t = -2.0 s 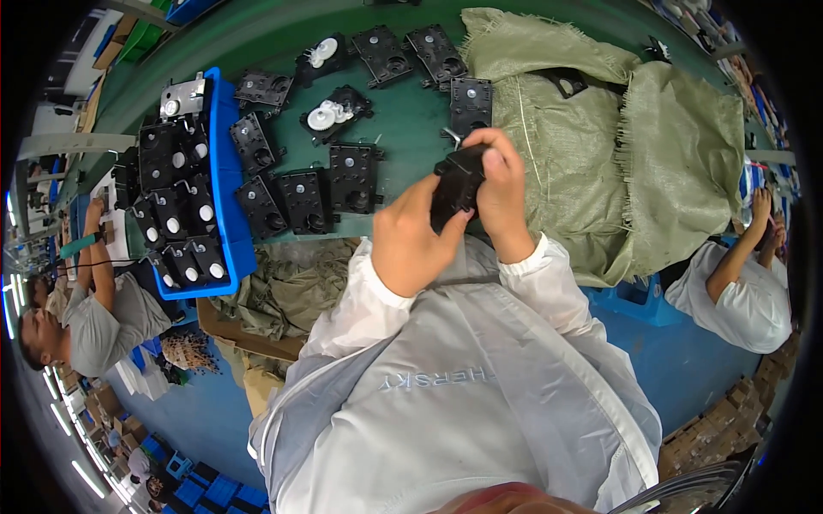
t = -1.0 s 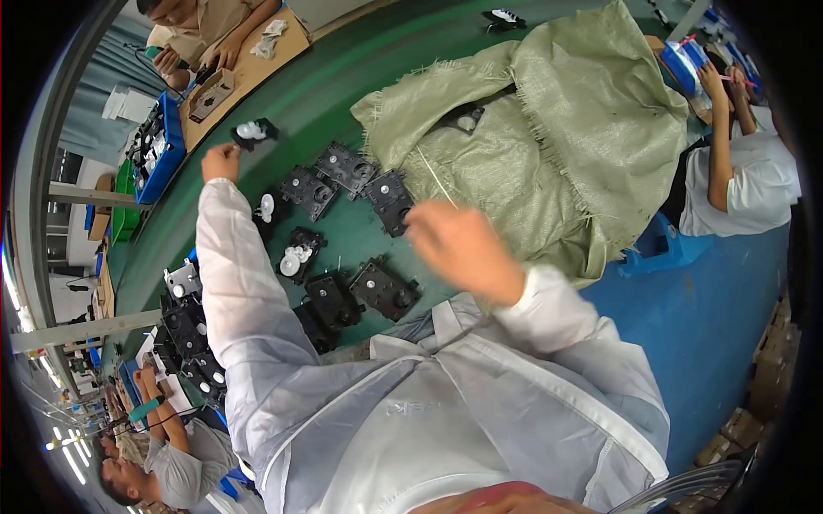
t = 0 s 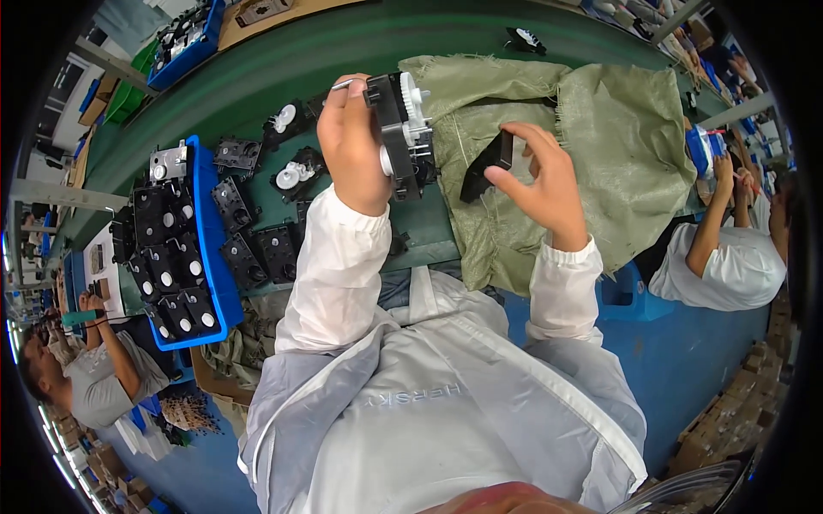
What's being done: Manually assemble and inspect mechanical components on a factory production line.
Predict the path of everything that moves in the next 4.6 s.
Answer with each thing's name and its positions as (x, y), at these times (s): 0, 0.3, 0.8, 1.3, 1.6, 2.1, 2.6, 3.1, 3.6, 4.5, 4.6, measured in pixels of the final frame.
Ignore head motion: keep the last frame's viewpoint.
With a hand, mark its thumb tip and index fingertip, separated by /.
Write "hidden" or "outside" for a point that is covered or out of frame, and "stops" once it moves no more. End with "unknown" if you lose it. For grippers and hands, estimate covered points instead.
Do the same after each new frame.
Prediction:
black gearbox base with white gears: (399, 132) (399, 137) (422, 134) (420, 129) (423, 131) (428, 132) (390, 132) (388, 144) (364, 180) (360, 163) (360, 163)
black gearbox cover: (487, 166) (485, 122) (454, 114) (453, 116) (454, 119) (448, 118) (413, 121) (400, 137) (367, 176) (360, 160) (360, 160)
black gearbox base with white gears: (525, 41) (525, 41) (525, 41) (525, 41) (525, 41) (525, 41) (525, 41) (525, 41) (525, 41) outside outside
left hand: (352, 89)/(375, 81) (350, 98)/(373, 92) (377, 94)/(395, 99) (376, 92)/(393, 96) (378, 94)/(393, 98) (384, 97)/(396, 100) (430, 161)/(395, 117) (350, 172)/(327, 150) (288, 78)/(280, 74) (294, 5)/(286, 6) outside
right hand: (502, 176)/(509, 121) (494, 168)/(512, 113) (470, 139)/(470, 82) (468, 139)/(468, 81) (466, 141)/(465, 83) (459, 143)/(454, 84) (459, 147)/(440, 96) (396, 91)/(384, 100) (351, 140)/(356, 142) (582, 171)/(593, 139) (580, 176)/(589, 135)

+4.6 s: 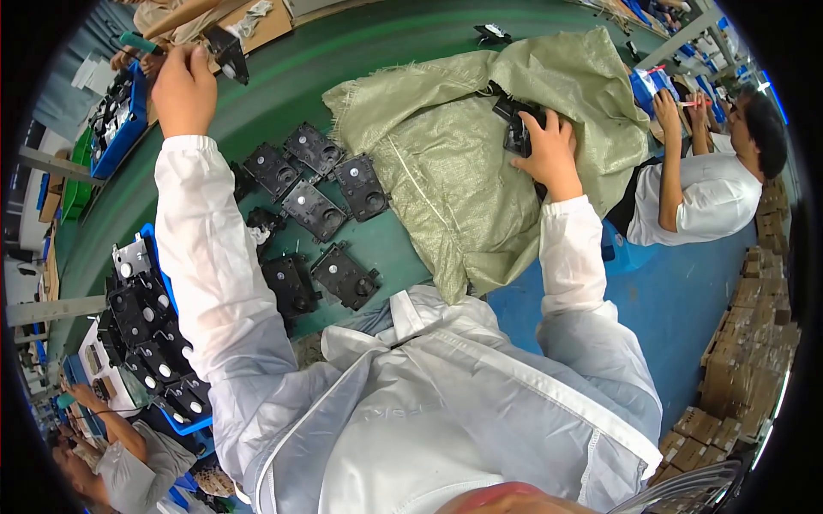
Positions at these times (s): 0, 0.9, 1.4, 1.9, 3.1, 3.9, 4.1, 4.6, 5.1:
black gearbox base with white gears: (228, 54) (339, 184) (360, 181) (342, 178) (350, 188) (337, 181) (328, 210) (187, 275) (204, 260)
black gearbox cover: hidden hidden (508, 112) (450, 143) (397, 154) (364, 156) (361, 192) (201, 253) (212, 252)
black gearbox base with white gears: (491, 33) (491, 33) (491, 33) (491, 33) (491, 33) (491, 33) (491, 33) (491, 33) (225, 126)
black gearbox cover: (518, 130) (510, 159) (485, 151) stops
left hand: (193, 55)/(189, 57) (262, 149)/(297, 139) (292, 148)/(323, 141) (283, 153)/(310, 142) (299, 148)/(317, 144) (334, 183)/(306, 151) (371, 225)/(306, 184) (222, 266)/(203, 263) (221, 267)/(209, 278)
right hand: (529, 155)/(527, 111) (527, 183)/(521, 124) (534, 146)/(499, 98) (458, 170)/(434, 84) (405, 178)/(382, 105) (386, 153)/(368, 104) (364, 141)/(328, 128) (182, 202)/(188, 218) (241, 111)/(226, 94)

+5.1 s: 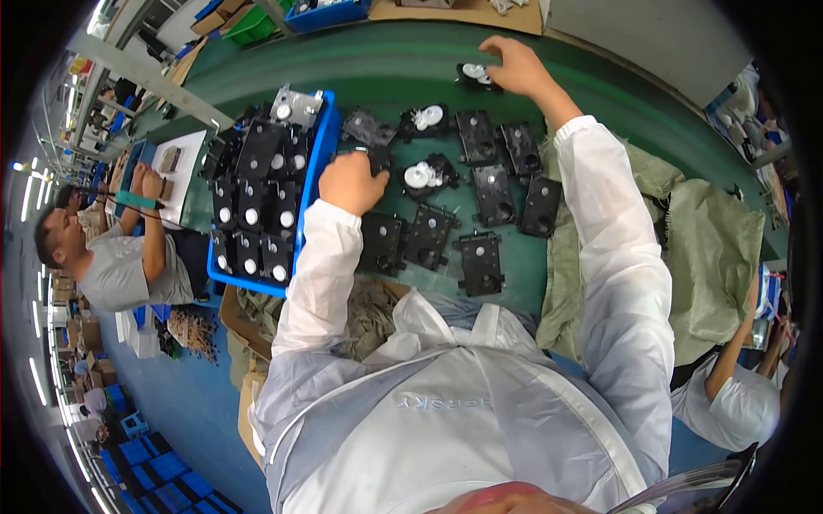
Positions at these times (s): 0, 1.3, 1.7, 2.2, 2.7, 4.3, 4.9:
black gearbox base with white gears: (372, 159) (381, 181) stops
black gearbox cover: (382, 159) (391, 183) stops
black gearbox base with white gears: (478, 77) (560, 242) (538, 236) (530, 229) (531, 230) (550, 216) (539, 221)
black gearbox cover: (638, 256) (638, 256) (630, 250) (606, 245) (596, 257) (581, 224) (562, 227)
left hand: (377, 176)/(358, 176) (528, 251)/(543, 206) (496, 222)/(533, 206) (502, 222)/(520, 205) (508, 216)/(536, 208) (554, 241)/(536, 182) (551, 249)/(532, 189)
right hand: (483, 74)/(477, 51) (647, 261)/(661, 240) (624, 253)/(647, 235) (630, 246)/(615, 227) (597, 278)/(594, 229) (568, 263)/(582, 218) (555, 269)/(564, 228)

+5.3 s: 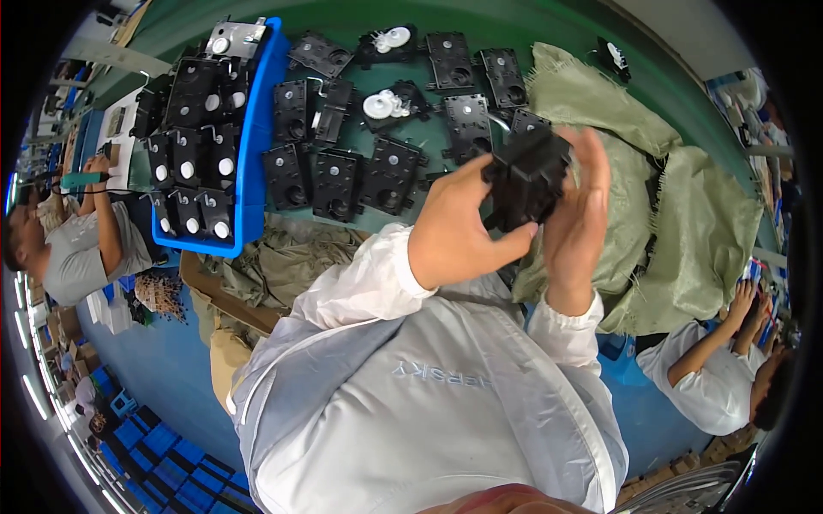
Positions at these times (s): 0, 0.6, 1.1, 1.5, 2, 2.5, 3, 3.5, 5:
black gearbox base with white gears: (517, 173) (434, 108) (305, 68) (302, 103) (301, 100) stops
black gearbox cover: (539, 180) (451, 108) (305, 62) (303, 99) (300, 96) stops
black gearbox base with white gears: (612, 59) (612, 59) (612, 59) (576, 20) outside (576, 206) (555, 204) (536, 198) (515, 175)
black gearbox cover: hidden hidden hidden hidden hidden hidden (656, 188) (639, 200) (540, 189)
left hand: (525, 235)/(516, 173) (441, 167)/(415, 132) (308, 100)/(291, 82) (286, 110)/(277, 94) (350, 103)/(321, 57) (563, 245)/(542, 136) (550, 233)/(538, 148) (525, 208)/(519, 145) (514, 189)/(495, 135)
right hand: (598, 188)/(570, 137) (492, 47)/(432, 79) (327, 13)/(327, 65) (519, 23)/outside (504, 24)/outside (600, 199)/(616, 143) (651, 204)/(666, 188) (655, 206)/(628, 183) (548, 187)/(518, 171)

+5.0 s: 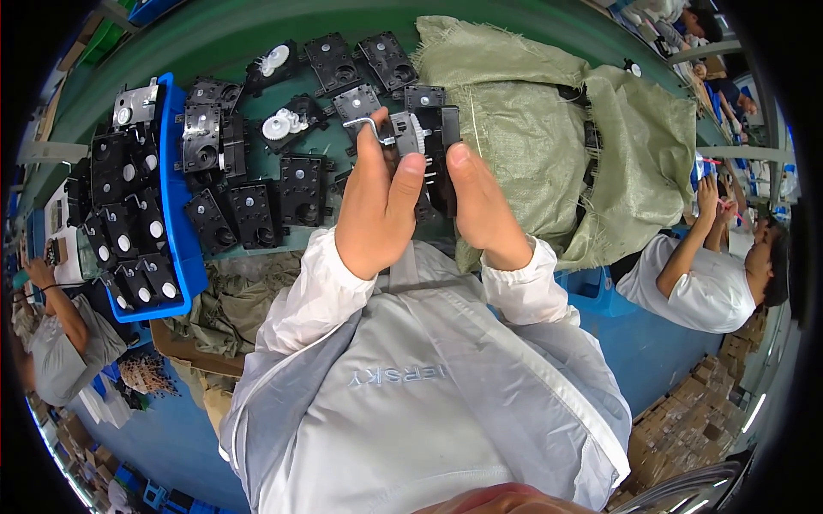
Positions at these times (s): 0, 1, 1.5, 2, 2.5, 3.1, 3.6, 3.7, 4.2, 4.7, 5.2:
black gearbox base with white gears: (409, 148) (411, 150) (425, 138) (424, 91) (329, 25) (268, 87) (262, 81) stops
black gearbox cover: (446, 154) (446, 152) (444, 142) (438, 86) (335, 21) (268, 83) (262, 77) stops
black gearbox base with white gears: (271, 64) (271, 64) (271, 64) (273, 60) (265, 31) (194, 24) (233, 24) (267, 28) (444, 92) (421, 115) (404, 111)
left hand: (417, 163)/(387, 117) (442, 207)/(418, 142) (426, 186)/(407, 139) (279, 93)/(268, 60) (258, 61)/(249, 33) (202, 43)/(175, 37) (247, 60)/(214, 28) (274, 63)/(241, 23) (449, 135)/(377, 31) (404, 146)/(398, 71) (386, 132)/(373, 75)
right hand: (451, 149)/(421, 144) (462, 133)/(432, 96) (458, 83)/(415, 86) (465, 28)/(434, 36) outside (237, 83)/(238, 75) (276, 7)/(257, 14) outside (537, 90)/(484, 53) (571, 100)/(569, 74) (582, 82)/(575, 56)

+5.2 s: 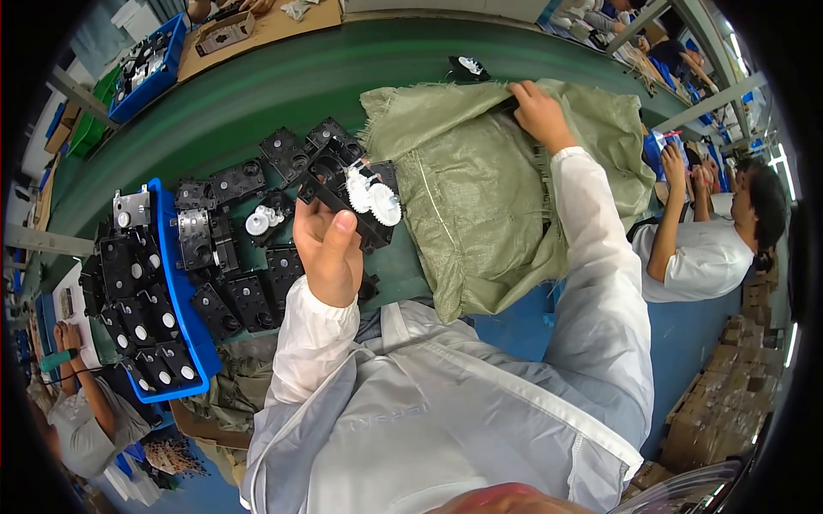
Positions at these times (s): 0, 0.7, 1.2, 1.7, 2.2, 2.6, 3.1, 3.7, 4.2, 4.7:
black gearbox base with white gears: (352, 195) (377, 205) (375, 213) (362, 220) (322, 232) (330, 221) (329, 213) (327, 205) (286, 229) (171, 243)
black gearbox cover: hidden (506, 174) (510, 177) (409, 188) (403, 168) (381, 191) (378, 193) (362, 190) (335, 203) (193, 219)
black gearbox cover: hidden (478, 193) (470, 218) (470, 218) (470, 218) (470, 218) (470, 218) (470, 218) (470, 218) hidden
left hand: (342, 216)/(323, 167) (369, 222)/(360, 176) (375, 222)/(354, 174) (382, 220)/(339, 168) (365, 230)/(307, 176) (349, 240)/(363, 243) (356, 239)/(369, 240) (367, 238)/(376, 233) (354, 256)/(315, 211) (216, 253)/(183, 232)
right hand: (524, 109)/(510, 86) (520, 179)/(513, 150) (508, 182)/(500, 161) (422, 187)/(387, 183) (412, 162)/(378, 171) (388, 179)/(362, 197) (380, 184)/(355, 201) (372, 191)/(351, 204) (337, 188)/(316, 187) (177, 171)/(188, 197)

